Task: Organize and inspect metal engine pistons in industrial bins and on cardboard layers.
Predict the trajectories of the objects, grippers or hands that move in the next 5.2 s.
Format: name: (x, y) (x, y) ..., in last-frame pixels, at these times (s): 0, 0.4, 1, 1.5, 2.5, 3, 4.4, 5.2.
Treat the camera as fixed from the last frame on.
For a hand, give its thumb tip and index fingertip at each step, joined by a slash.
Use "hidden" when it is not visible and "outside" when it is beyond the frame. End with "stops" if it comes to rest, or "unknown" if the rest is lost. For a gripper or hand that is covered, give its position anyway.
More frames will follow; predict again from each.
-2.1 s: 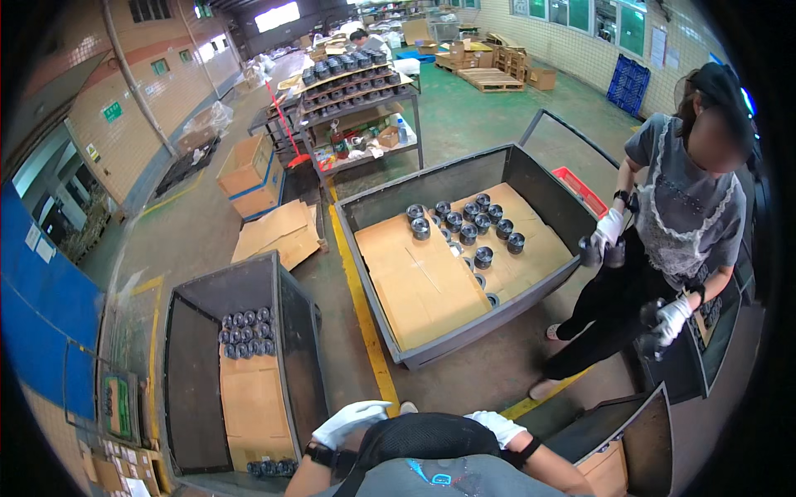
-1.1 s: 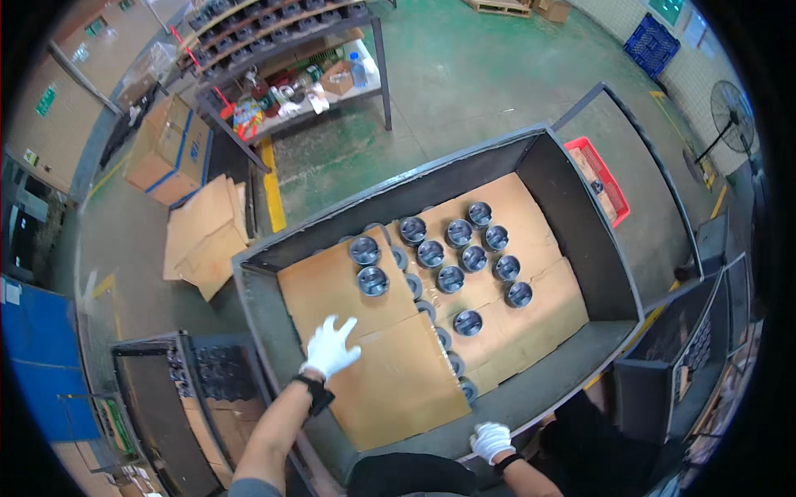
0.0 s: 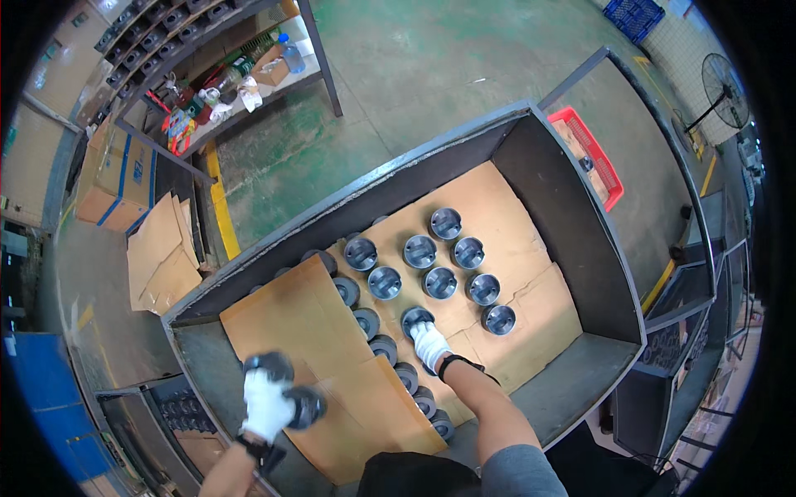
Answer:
pair of dark metal pistons: (285, 389) (244, 494) hidden hidden outside outside outside outside
pair of dark metal pistons: (422, 335) (430, 336) outside outside outside outside outside outside
left hand: (290, 397)/(291, 387) outside (236, 467)/(232, 468) outside outside outside outside outside
right hand: (417, 340)/(414, 327) (424, 339)/(421, 328) outside outside outside unknown

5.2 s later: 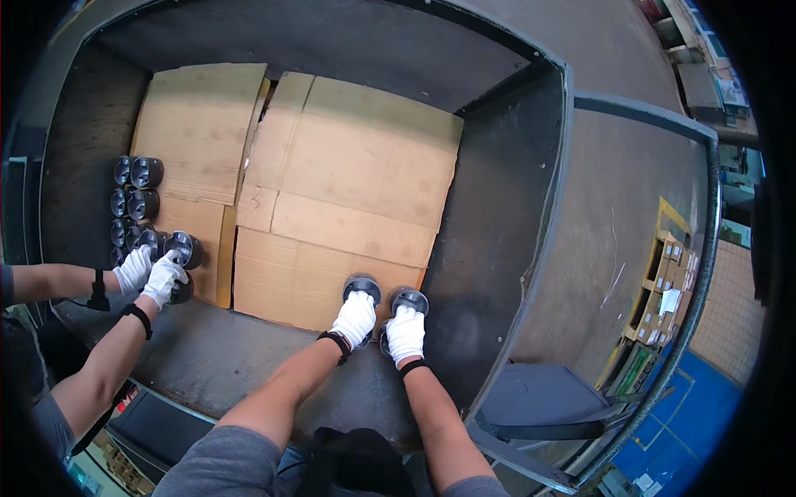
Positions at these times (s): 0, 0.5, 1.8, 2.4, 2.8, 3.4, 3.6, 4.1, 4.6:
pair of dark metal pistons: (361, 304) (358, 301) (353, 342) hidden hidden hidden hidden hidden hidden
pair of dark metal pistons: (404, 317) (398, 312) (396, 347) hidden hidden hidden hidden hidden hidden
left hand: (371, 305)/(367, 303) (366, 304)/(364, 303) (231, 389)/(223, 370) (296, 491)/(290, 483) outside outside outside outside outside
right hand: (396, 319)/(400, 312) (387, 316)/(393, 310) (398, 426)/(397, 410) (382, 407)/(385, 396) (283, 429)/(283, 420) (260, 459)/(262, 453) (279, 462)/(283, 456) (278, 477)/(283, 471) outside

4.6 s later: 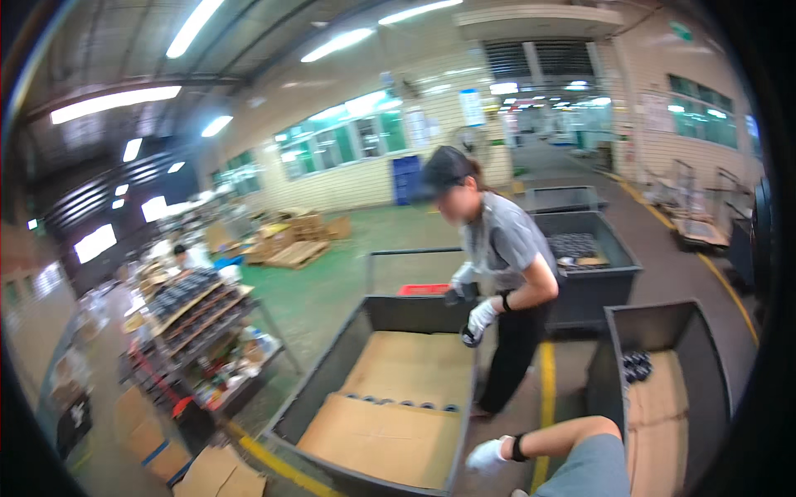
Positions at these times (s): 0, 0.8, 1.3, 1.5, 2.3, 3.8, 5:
thin metal strip: hidden (385, 435) (385, 435) (385, 435) (385, 435) (393, 391) (411, 392)
left hand: outside outside outside outside (272, 474)/(277, 476) (289, 431)/(282, 433) (290, 426)/(284, 427)
right hand: (478, 474)/(476, 470) outside (468, 493)/(455, 496) (448, 496)/outside (400, 489)/(408, 492) (400, 395)/(400, 394) (411, 406)/(414, 403)

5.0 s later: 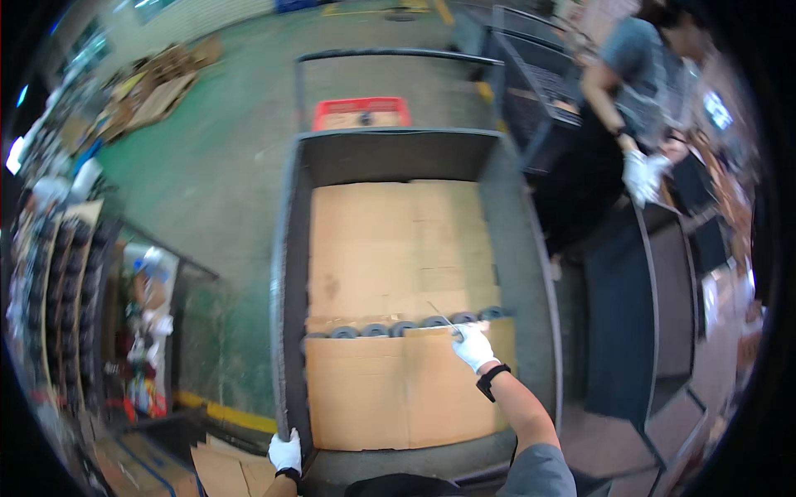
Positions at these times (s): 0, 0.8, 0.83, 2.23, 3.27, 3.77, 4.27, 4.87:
taped cardboard sheet: (405, 388) (391, 390) (392, 390) (140, 414) outside stops
thin metal strip: (445, 319) (399, 326) (399, 326) hidden hidden (262, 427) (273, 448) (265, 413)
left hand: (292, 434)/(283, 437) (304, 437)/(298, 446) (303, 437)/(299, 446) outside outside outside outside outside
right hand: (452, 340)/(450, 331) (417, 356)/(415, 344) (417, 356)/(414, 345) unknown

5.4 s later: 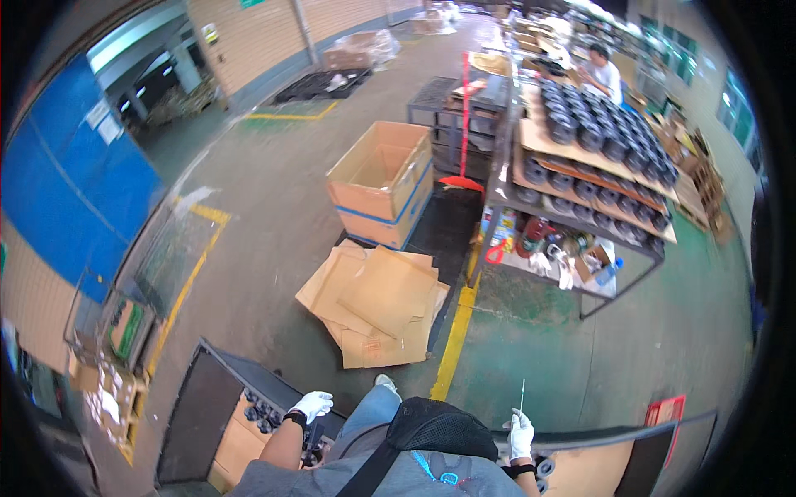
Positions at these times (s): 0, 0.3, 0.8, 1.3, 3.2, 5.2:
taped cardboard sheet: (388, 292) (388, 292) (388, 292) (383, 292) (359, 330) (368, 304)
thin metal strip: (521, 400) (499, 344) (440, 283) (413, 260) hidden hidden
stack of cardboard sheets: (362, 304) (362, 304) (362, 304) (362, 304) (379, 294) (350, 280)
left hand: (332, 403)/(332, 397) (330, 385)/(329, 383) (373, 379)/(375, 381) (375, 341)/(370, 351) (341, 372)/(338, 375) (340, 359)/(339, 353)
right hand: (513, 416)/(512, 411) (496, 359)/(496, 355) (446, 288)/(449, 288) (414, 270)/(420, 263) (440, 358)/(440, 357) (439, 299)/(434, 297)

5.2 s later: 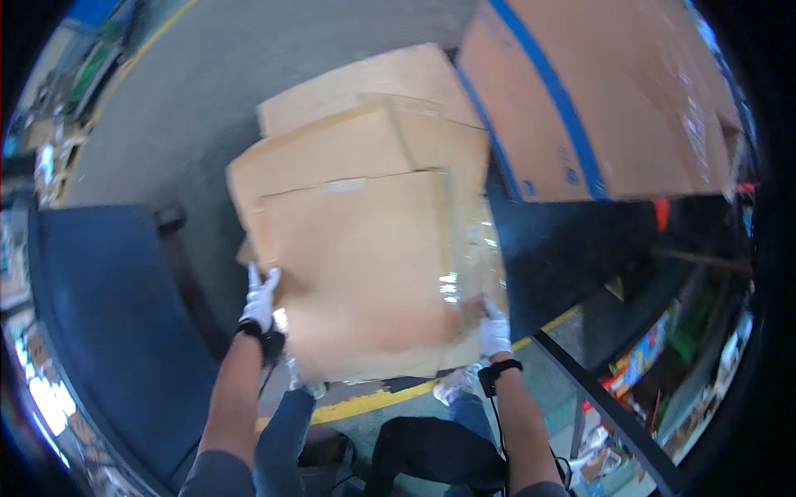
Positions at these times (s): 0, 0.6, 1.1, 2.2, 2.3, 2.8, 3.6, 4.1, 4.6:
taped cardboard sheet: (358, 270) (336, 264) (342, 242) (373, 295) (373, 295) hidden hidden hidden hidden
stack of cardboard sheets: (361, 186) (330, 167) (329, 161) (360, 198) (360, 198) hidden hidden hidden hidden
left hand: (256, 285)/(265, 267) (249, 242)/(249, 232) (282, 200)/(271, 193) (277, 396)/(276, 391) (270, 406)/(275, 394) outside unknown
right hand: (481, 311)/(480, 298) (506, 256)/(500, 239) (485, 229)/(480, 220) (495, 407)/(497, 400) (483, 450)/(490, 435) outside outside unknown

